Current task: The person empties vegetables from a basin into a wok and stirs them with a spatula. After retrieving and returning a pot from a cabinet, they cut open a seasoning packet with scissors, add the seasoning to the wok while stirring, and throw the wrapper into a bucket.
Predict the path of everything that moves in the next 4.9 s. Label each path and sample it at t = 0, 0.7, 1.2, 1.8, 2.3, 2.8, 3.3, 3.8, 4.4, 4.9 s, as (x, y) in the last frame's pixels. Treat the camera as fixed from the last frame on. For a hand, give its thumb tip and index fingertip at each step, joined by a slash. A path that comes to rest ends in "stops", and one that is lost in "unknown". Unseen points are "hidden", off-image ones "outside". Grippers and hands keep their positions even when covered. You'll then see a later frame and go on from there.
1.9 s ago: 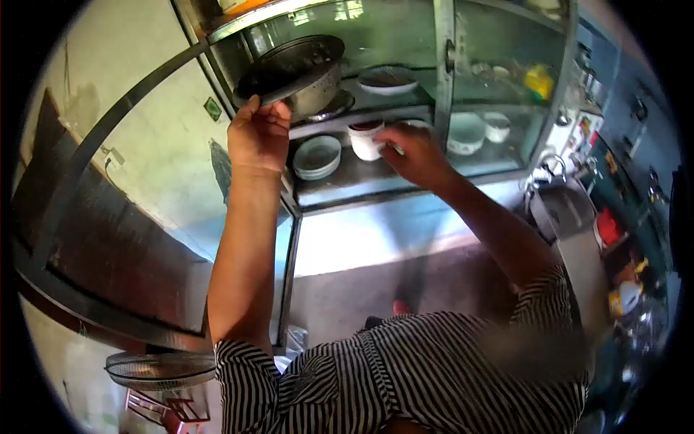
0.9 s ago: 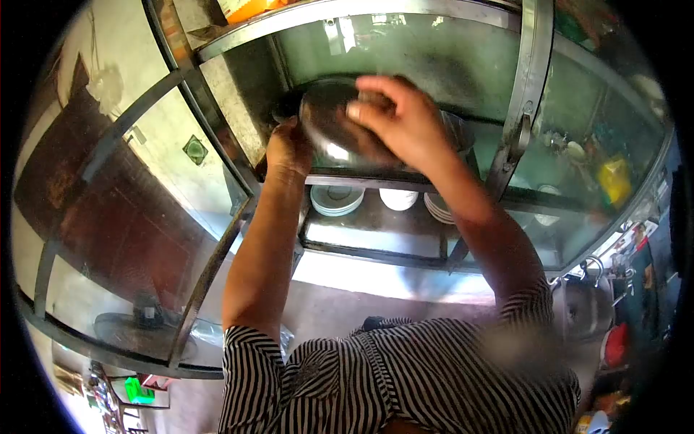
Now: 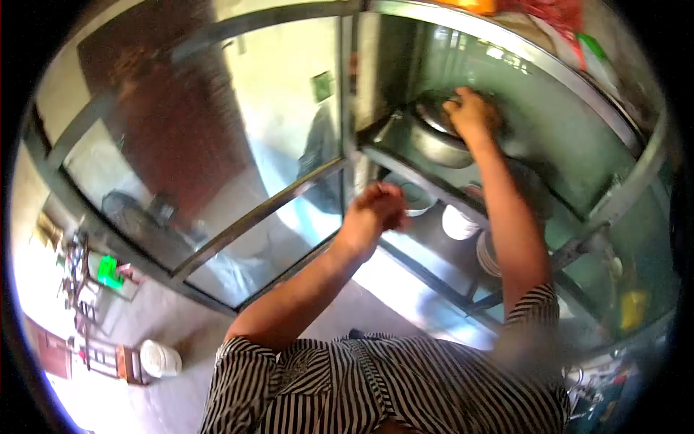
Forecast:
left hand: (395, 196)/(397, 196) (172, 391)/(172, 388) outside outside outside unknown
right hand: (448, 104)/(459, 91) (272, 344)/(276, 343) (209, 340)/(211, 341) (119, 390)/(120, 391) (125, 406)/(126, 405) unknown

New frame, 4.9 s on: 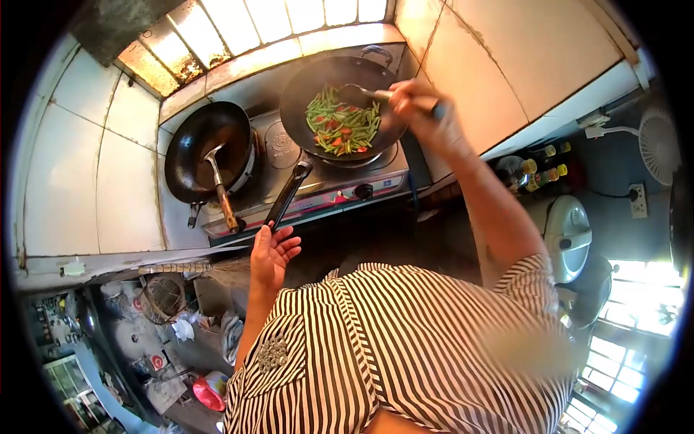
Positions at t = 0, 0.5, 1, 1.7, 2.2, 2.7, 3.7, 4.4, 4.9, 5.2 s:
metal ladle with wooden handle: (388, 98) (373, 82) (350, 108) (396, 78) (355, 93) (372, 87) (375, 86) (407, 80) (346, 99) (338, 121)
green beans with red pepper: (342, 123) (324, 116) (315, 119) (318, 106) (318, 124) (322, 108) (312, 113) (321, 108) (292, 129) (294, 134)
left hand: (262, 228)/(276, 224) (271, 217)/(278, 218) (272, 218)/(279, 220) (271, 218)/(277, 220) (271, 219)/(278, 220) (272, 217)/(278, 221) (273, 216)/(279, 218) (291, 208)/(279, 203) stops
right hand: (397, 102)/(397, 97) (388, 61)/(383, 65) (355, 110)/(349, 109) (414, 56)/(409, 59) (378, 92)/(366, 94) (384, 87)/(375, 86) (382, 76)/(380, 78) (410, 62)/(410, 65) (371, 101)/(362, 100) (358, 123)/(350, 123)

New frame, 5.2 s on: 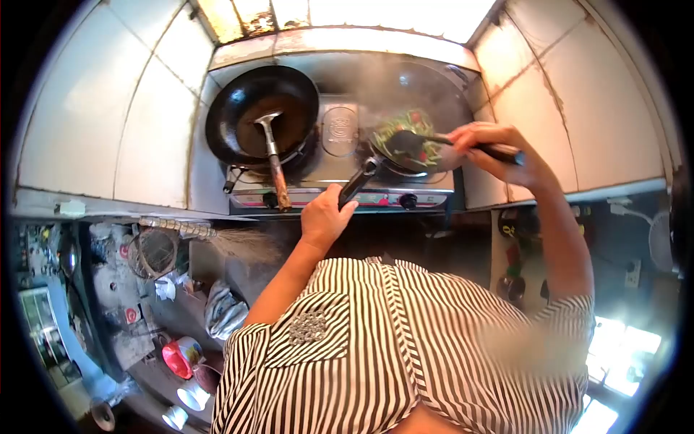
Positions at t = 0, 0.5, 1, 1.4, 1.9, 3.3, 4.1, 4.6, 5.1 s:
metal ladle with wooden handle: (442, 140) (485, 116) (465, 122) (467, 155) (460, 143) (464, 121) (456, 115) (459, 116) (459, 103)
green beans with red pepper: (406, 139) (407, 115) (398, 125) (408, 125) (408, 129) (405, 123) (401, 135) (408, 115) (402, 119)
right hand: (474, 155)/(467, 151) (510, 106)/(502, 108) (492, 119)/(483, 117) (488, 171)/(486, 168) (484, 153)/(479, 151) (478, 109)/(478, 109) (481, 129)/(470, 124) (480, 126)/(473, 121) (486, 108)/(479, 102)

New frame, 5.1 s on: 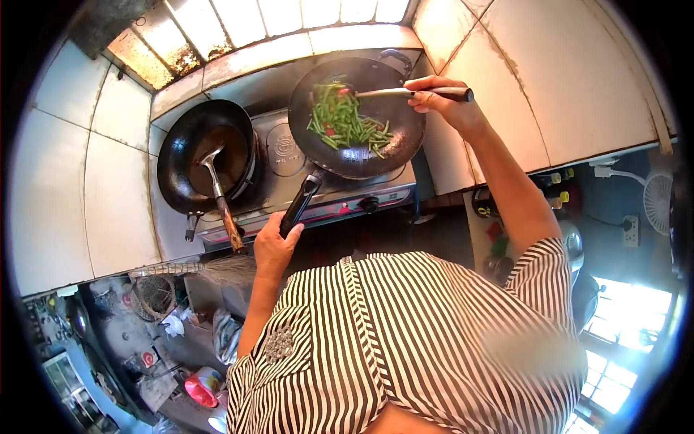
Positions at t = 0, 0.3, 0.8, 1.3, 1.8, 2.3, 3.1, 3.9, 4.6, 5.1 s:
metal ladle with wooden handle: (393, 93) (390, 131) (373, 158) (365, 185) stops
green beans with red pepper: (346, 119) (349, 139) (357, 128) stops
green seasoning packet: hidden hidden hidden hidden hidden hidden hidden hidden (495, 207) (510, 226)
left hand: (300, 226)/(288, 216) (301, 226)/(288, 216) (267, 225)/(279, 221) (331, 261)/(329, 261) (439, 269)/(438, 267) (506, 232)/(509, 222) (499, 228)/(508, 210) (500, 220)/(497, 208) (488, 214)/(483, 207) (505, 229)/(498, 223)
right hand: (419, 94)/(410, 89) (423, 139)/(412, 131) (380, 217)/(372, 205) (385, 241)/(387, 219) (451, 296)/(451, 290) (459, 320)/(457, 314) (457, 322)/(454, 318) (457, 325)/(454, 320) (453, 329)/(451, 325) (459, 321)/(457, 316)

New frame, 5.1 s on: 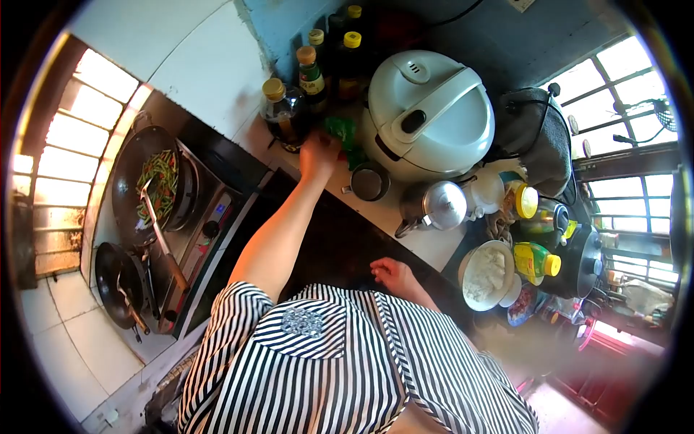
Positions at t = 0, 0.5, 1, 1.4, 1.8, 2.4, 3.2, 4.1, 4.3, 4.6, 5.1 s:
green seasoning packet: (340, 130) (256, 207) (129, 187) (121, 197) (130, 187) (137, 180) (136, 178) (133, 178) (131, 187) (131, 195) (131, 205)
left hand: (334, 139)/(324, 139) (251, 222)/(243, 224) (145, 259)/(141, 259) (122, 196)/(120, 190) (127, 187)/(124, 182) (130, 185)/(129, 179) (132, 185)/(130, 184) (133, 187)/(131, 185) (128, 191)/(127, 187) (133, 194)/(132, 190) (122, 196)/(120, 195)
right hand: (378, 270)/(374, 265) (272, 200)/(272, 198) (132, 177)/(133, 172) (119, 193)/(116, 191) (133, 180)/(131, 178) (143, 180)/(143, 174) (132, 175)/(123, 168) (139, 180)/(143, 179) (140, 183)/(143, 179) (125, 187)/(126, 183) (122, 190)/(125, 185)

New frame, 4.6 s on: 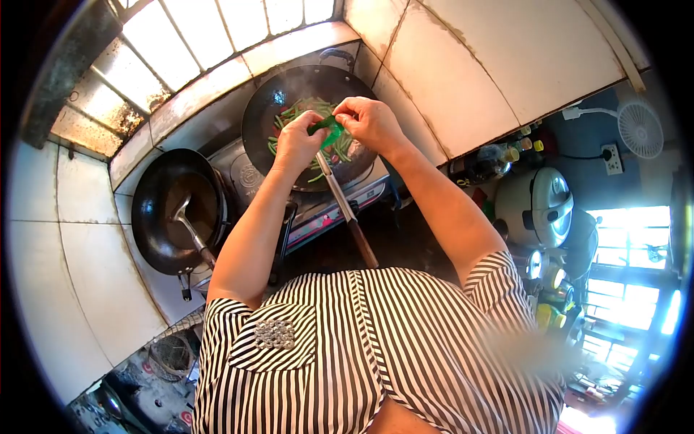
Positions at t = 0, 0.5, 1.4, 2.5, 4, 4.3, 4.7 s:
green seasoning packet: (329, 129) (336, 141) (335, 151) (338, 125) (473, 263) (490, 292) (481, 304)
left hand: (325, 128)/(322, 122) (327, 123)/(326, 121) (332, 135)/(331, 131) (328, 122)/(323, 119) (478, 249)/(479, 250) (497, 280)/(496, 280) (488, 295)/(488, 295)
right hand: (339, 117)/(338, 113) (333, 117)/(338, 115) (330, 123)/(335, 127) (339, 126)/(336, 133) (487, 267)/(487, 263) (495, 276)/(495, 272) (502, 290)/(501, 286)

